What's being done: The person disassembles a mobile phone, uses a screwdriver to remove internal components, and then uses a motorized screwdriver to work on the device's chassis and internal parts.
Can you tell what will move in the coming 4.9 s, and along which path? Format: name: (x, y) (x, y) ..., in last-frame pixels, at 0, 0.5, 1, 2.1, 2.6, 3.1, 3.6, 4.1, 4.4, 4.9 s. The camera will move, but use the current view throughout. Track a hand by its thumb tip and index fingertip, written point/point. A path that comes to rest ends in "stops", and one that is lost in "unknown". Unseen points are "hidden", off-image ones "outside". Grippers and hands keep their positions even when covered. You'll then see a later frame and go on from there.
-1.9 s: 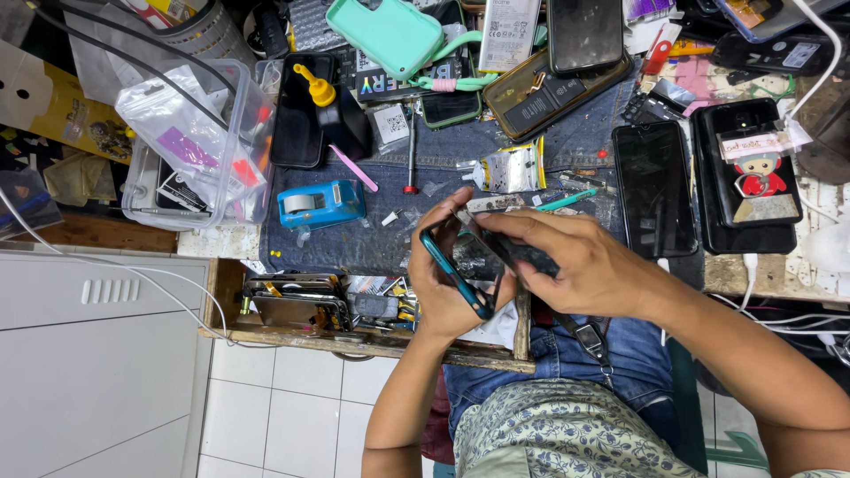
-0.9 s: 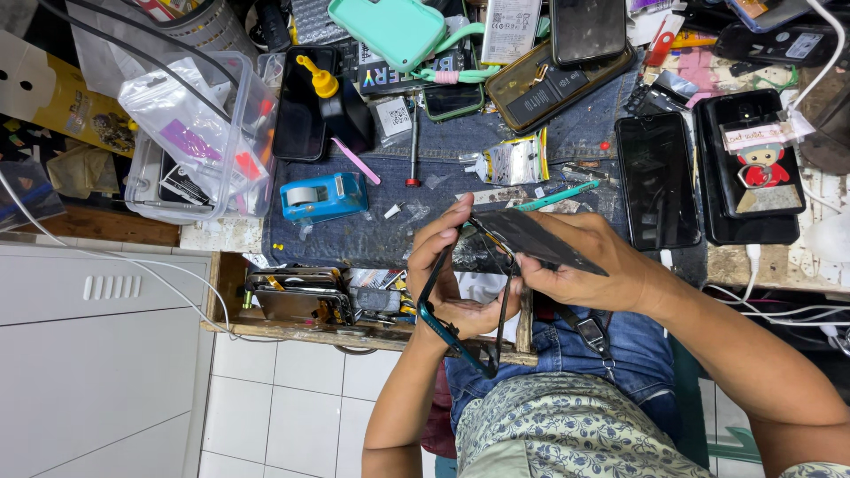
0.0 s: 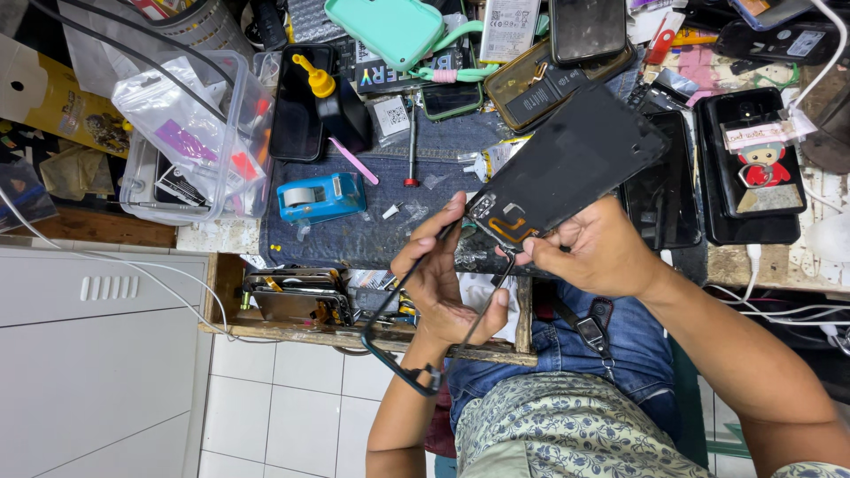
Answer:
hollow blue-black phone frame: (437, 303) (422, 294) (419, 289) (357, 271) (416, 233) (444, 225) (530, 288) (508, 289) (503, 317) (511, 311)
dark phone display panel with orange flex cable: (567, 166) (572, 179) (582, 188) (723, 85) (492, 131) (471, 143) stops
left hand: (507, 284)/(434, 239) (478, 294)/(426, 232) (512, 279)/(433, 210) (446, 286)/(398, 199) (440, 255)/(465, 186) (441, 269)/(504, 196) (504, 314)/(578, 281) (505, 315)/(533, 229) (484, 268)/(501, 211) (466, 264)/(501, 214)
right hand: (530, 244)/(514, 223) (533, 255)/(521, 223) (529, 260)/(522, 238) (642, 180)/(636, 160) (523, 180)/(528, 143) (544, 165)/(546, 178) (501, 258)/(485, 221) (513, 244)/(518, 231) (499, 260)/(507, 247) (529, 229)/(530, 223)

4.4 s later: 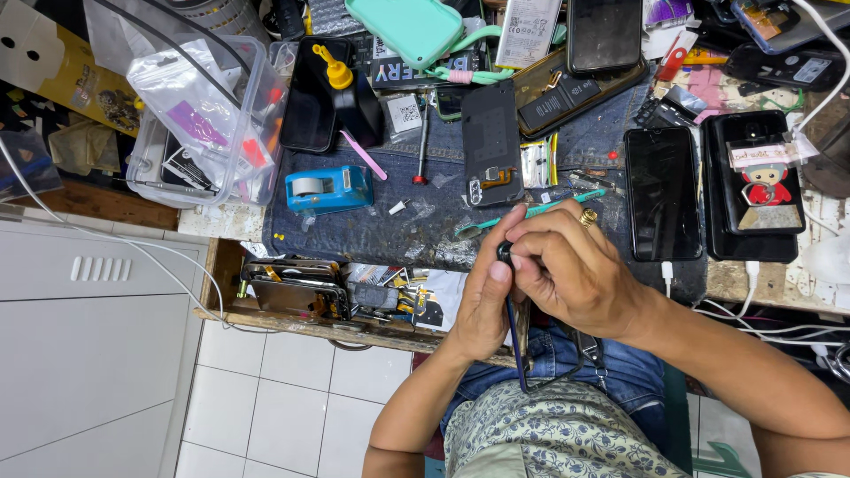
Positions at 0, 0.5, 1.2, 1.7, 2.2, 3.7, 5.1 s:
hollow blue-black phone frame: (514, 316) (522, 311) (517, 276) (519, 270) (496, 320) (464, 321) (414, 235)
left hand: (498, 267)/(516, 213) (480, 262)/(516, 215) (509, 289)/(512, 227) (547, 308)/(522, 249) (457, 300)/(490, 259) (405, 295)/(444, 238) (337, 215)/(368, 161)
right hand: (513, 259)/(523, 247) (546, 230)/(546, 224) (530, 262)/(529, 249) (535, 271)/(538, 271) (573, 247)/(568, 272) (578, 242)/(579, 277) (504, 368)/(508, 365)

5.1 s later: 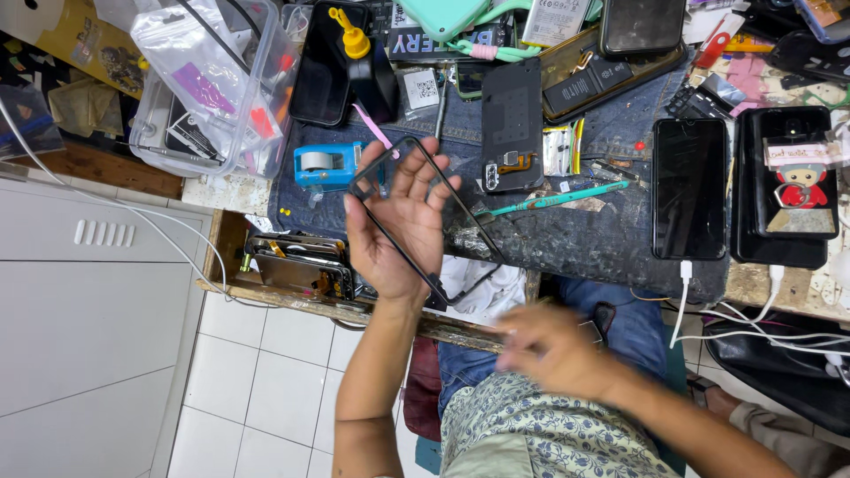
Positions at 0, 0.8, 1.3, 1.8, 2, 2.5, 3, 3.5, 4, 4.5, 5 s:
hollow blue-black phone frame: (425, 223) (458, 228) (482, 228) (436, 226) (387, 217) (388, 228) (389, 239) (425, 267) (403, 266) (471, 285) (522, 303)
left hand: (344, 199)/(379, 141) (496, 248)/(495, 190) (504, 257)/(519, 197) (387, 253)/(482, 196) (344, 234)/(444, 171) (352, 249)/(459, 176) (341, 261)/(460, 193) (458, 320)/(431, 205) (422, 311)/(398, 200) (540, 336)/(473, 230) (470, 283)/(527, 263)
right hand: (509, 361)/(513, 359) (535, 281)/(539, 276) (599, 249)/(590, 256) (586, 277)/(584, 267) (481, 357)/(477, 362) (438, 377)/(427, 370) (426, 398)/(424, 394) (459, 388)/(452, 374) (455, 395)/(439, 374) (529, 276)/(513, 280) (556, 243)/(543, 228)

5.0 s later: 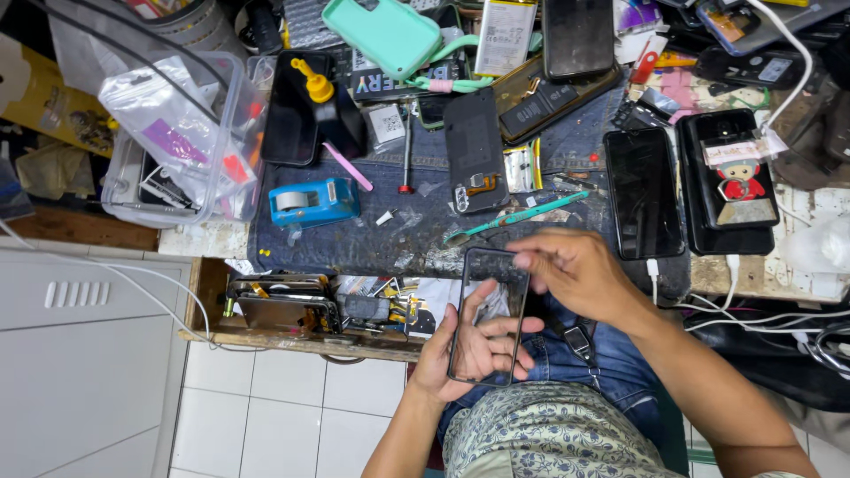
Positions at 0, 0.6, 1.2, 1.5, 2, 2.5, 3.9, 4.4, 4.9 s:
hollow blue-black phone frame: (489, 316) (448, 291) (397, 243) (388, 249) stops
dark phone display panel with orange flex cable: (475, 150) (475, 150) (466, 153) (458, 206) (434, 234) (465, 273) (446, 201) stops
blue motorized screwdriver with green light: hidden hidden hidden hidden hidden hidden hidden (315, 456) (196, 470)
left hand: (446, 302)/(498, 276) (411, 290)/(466, 258) (390, 234)/(368, 210) (460, 231)/(469, 201) (455, 256)/(476, 239) (449, 293)/(494, 283) (732, 209)/(747, 181) (139, 420)/outside (148, 471)/(214, 321)
right hand: (521, 255)/(509, 242) (542, 233)/(536, 236) (495, 208)/(492, 198) (506, 251)/(504, 245) (601, 209)/(588, 221) (550, 247)/(552, 211) outside outside/(643, 449) (455, 465)/(413, 405)

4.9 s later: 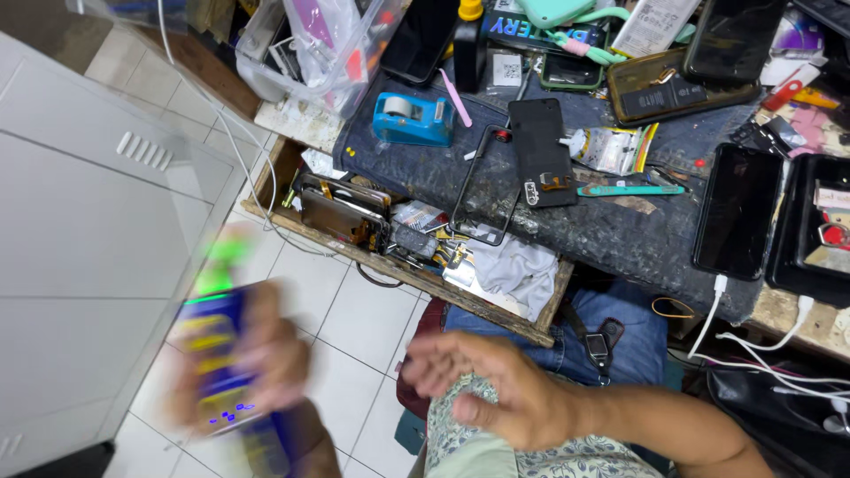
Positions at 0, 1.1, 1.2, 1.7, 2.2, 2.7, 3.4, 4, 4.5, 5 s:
hollow blue-black phone frame: (489, 185) (418, 229) (415, 231) (524, 281) (535, 276) (541, 273) (533, 281) (532, 279) (525, 276) (574, 346)
blue motorized screwdriver with green light: (228, 378) (557, 319) (557, 321) (612, 360) (622, 348) (623, 343) (615, 332) (597, 339) (579, 346) (674, 375)
left hand: (190, 369)/(254, 252) (394, 277)/(389, 251) (391, 274)/(385, 252) (467, 298)/(471, 281) (482, 293)/(483, 277) (485, 295)/(485, 275) (482, 295)/(480, 282) (483, 293)/(481, 281) (478, 290)/(476, 278) (518, 301)/(535, 285)
right hand: (461, 407)/(423, 357) (554, 313)/(540, 302) (554, 312)/(540, 302) (596, 357)/(596, 332) (604, 352)/(612, 326) (605, 341)/(615, 327) (594, 330)/(601, 321) (573, 341)/(582, 330) (558, 355)/(570, 340) (640, 365)/(661, 343)

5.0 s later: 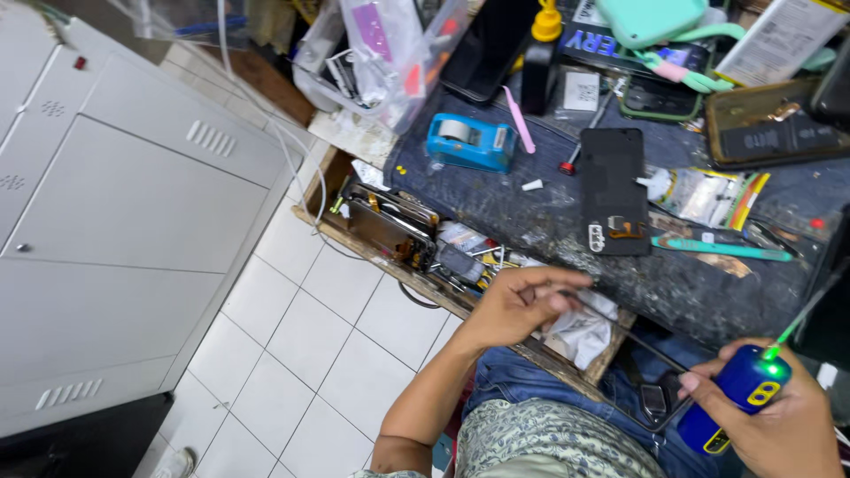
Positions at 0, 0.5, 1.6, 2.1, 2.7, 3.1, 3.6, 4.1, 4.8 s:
hollow blue-black phone frame: (624, 358) (606, 316) (627, 195) (582, 222) (571, 218) (568, 219) (565, 221) (571, 221) (555, 225)
dark phone display panel with orange flex cable: (614, 191) (614, 191) (516, 141) (482, 131) stops
blue motorized screwdriver with green light: (733, 398) (706, 274) (706, 258) (652, 255) (704, 342) (692, 333) (687, 331) (690, 259) (640, 204)
left hand: (566, 303)/(587, 284) (551, 284)/(550, 258) (472, 183)/(447, 160) (505, 217)/(500, 189) (502, 206)/(497, 174) (498, 208)/(493, 177) (498, 208)/(493, 178) (491, 223)/(482, 191) (520, 230)/(517, 199)
right hand: (693, 380)/(723, 359) (670, 300)/(663, 249) (644, 272)/(707, 229) (621, 282)/(654, 230) (683, 352)/(697, 300) (672, 346)/(690, 300) (673, 346)/(684, 296) (639, 266)/(681, 228) (599, 207)/(632, 176)

